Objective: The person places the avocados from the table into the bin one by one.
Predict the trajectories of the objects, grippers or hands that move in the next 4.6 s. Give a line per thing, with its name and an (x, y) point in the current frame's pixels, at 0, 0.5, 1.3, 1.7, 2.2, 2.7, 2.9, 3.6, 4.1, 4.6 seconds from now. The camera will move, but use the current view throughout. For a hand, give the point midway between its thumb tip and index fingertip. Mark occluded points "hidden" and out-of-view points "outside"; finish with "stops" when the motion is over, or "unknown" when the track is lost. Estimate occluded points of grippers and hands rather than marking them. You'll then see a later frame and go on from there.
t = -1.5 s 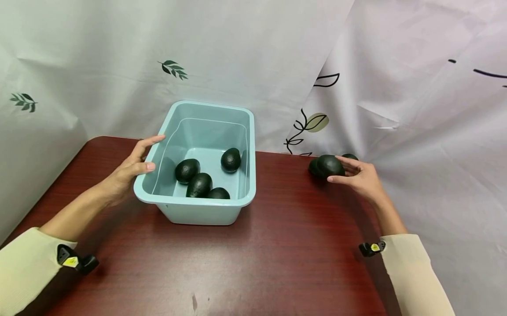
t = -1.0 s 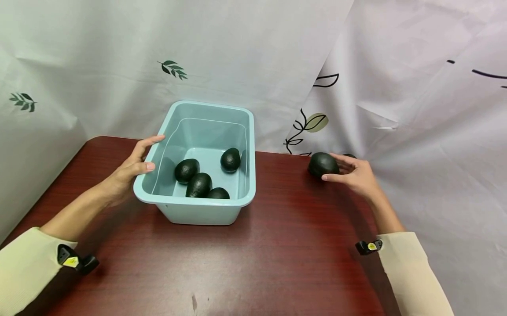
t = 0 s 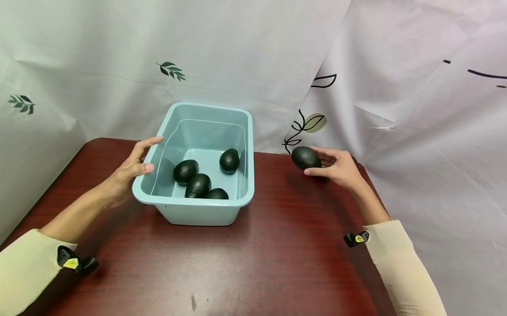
dark green avocado: (306, 159) (300, 156) (295, 154) (293, 151) (287, 147) (283, 145) (280, 144) (271, 142) (265, 141) (255, 142)
right hand: (305, 160) (298, 157) (294, 156) (292, 153) (286, 149) (280, 147) (278, 147) (270, 144) (262, 144) (252, 145)

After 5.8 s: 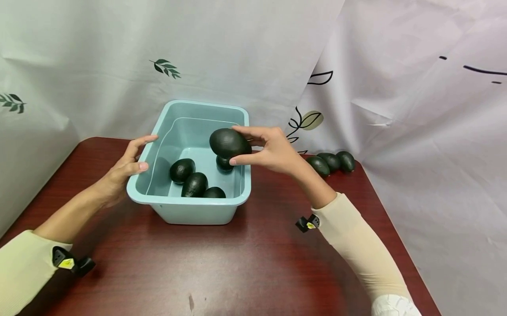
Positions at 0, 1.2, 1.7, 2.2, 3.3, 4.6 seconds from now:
dark green avocado: (230, 143) (223, 185) stops
right hand: (227, 144) (214, 153) (219, 152) (226, 151) (251, 149) (283, 155)

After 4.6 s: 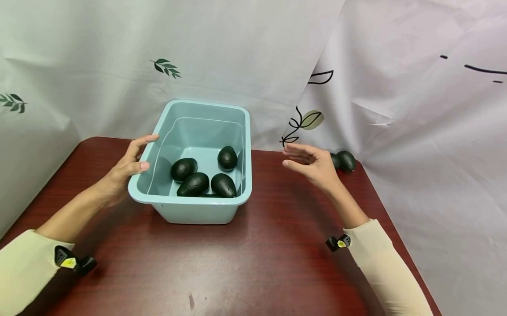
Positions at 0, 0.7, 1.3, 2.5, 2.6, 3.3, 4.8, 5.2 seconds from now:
dark green avocado: (318, 167) (318, 167) (318, 167) (317, 166) (317, 166) (316, 163) (308, 165) (304, 165)
right hand: (283, 155) (303, 153) (315, 151) (317, 159) (316, 159) (315, 162) (308, 164) (305, 163)

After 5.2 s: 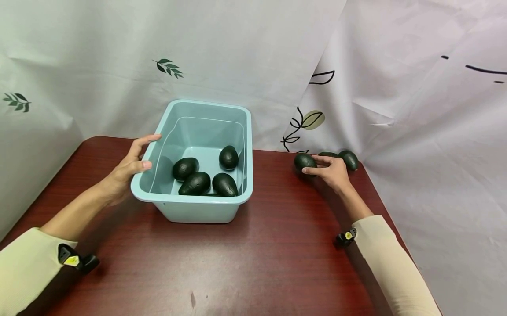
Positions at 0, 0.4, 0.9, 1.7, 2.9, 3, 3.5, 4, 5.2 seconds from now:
dark green avocado: (305, 164) (306, 160) (302, 155) (292, 148) (276, 137) (275, 136) (265, 133) (260, 130) (231, 139)
right hand: (306, 163) (307, 159) (303, 155) (293, 148) (277, 136) (275, 135) (266, 132) (259, 129) (229, 138)

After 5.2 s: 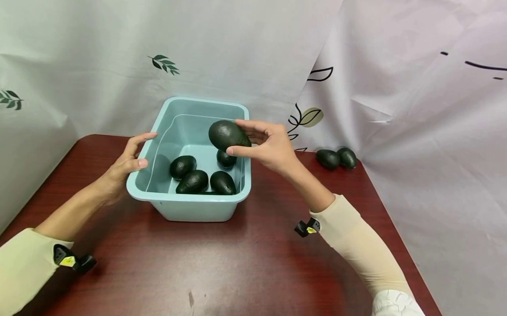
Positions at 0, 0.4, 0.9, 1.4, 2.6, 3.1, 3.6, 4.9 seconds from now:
dark green avocado: (229, 137) (197, 179) stops
right hand: (226, 136) (225, 137) (236, 138) (249, 139) (270, 140) (277, 142) (283, 143) (296, 143)

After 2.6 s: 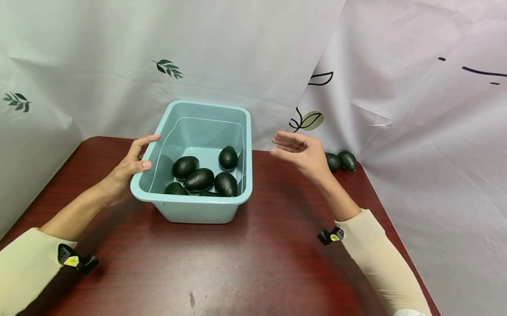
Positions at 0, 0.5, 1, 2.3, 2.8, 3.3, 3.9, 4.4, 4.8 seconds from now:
right hand: (271, 143) (278, 144) (284, 145) (297, 145) (301, 145) (306, 145) (312, 145) (318, 146) (323, 149)

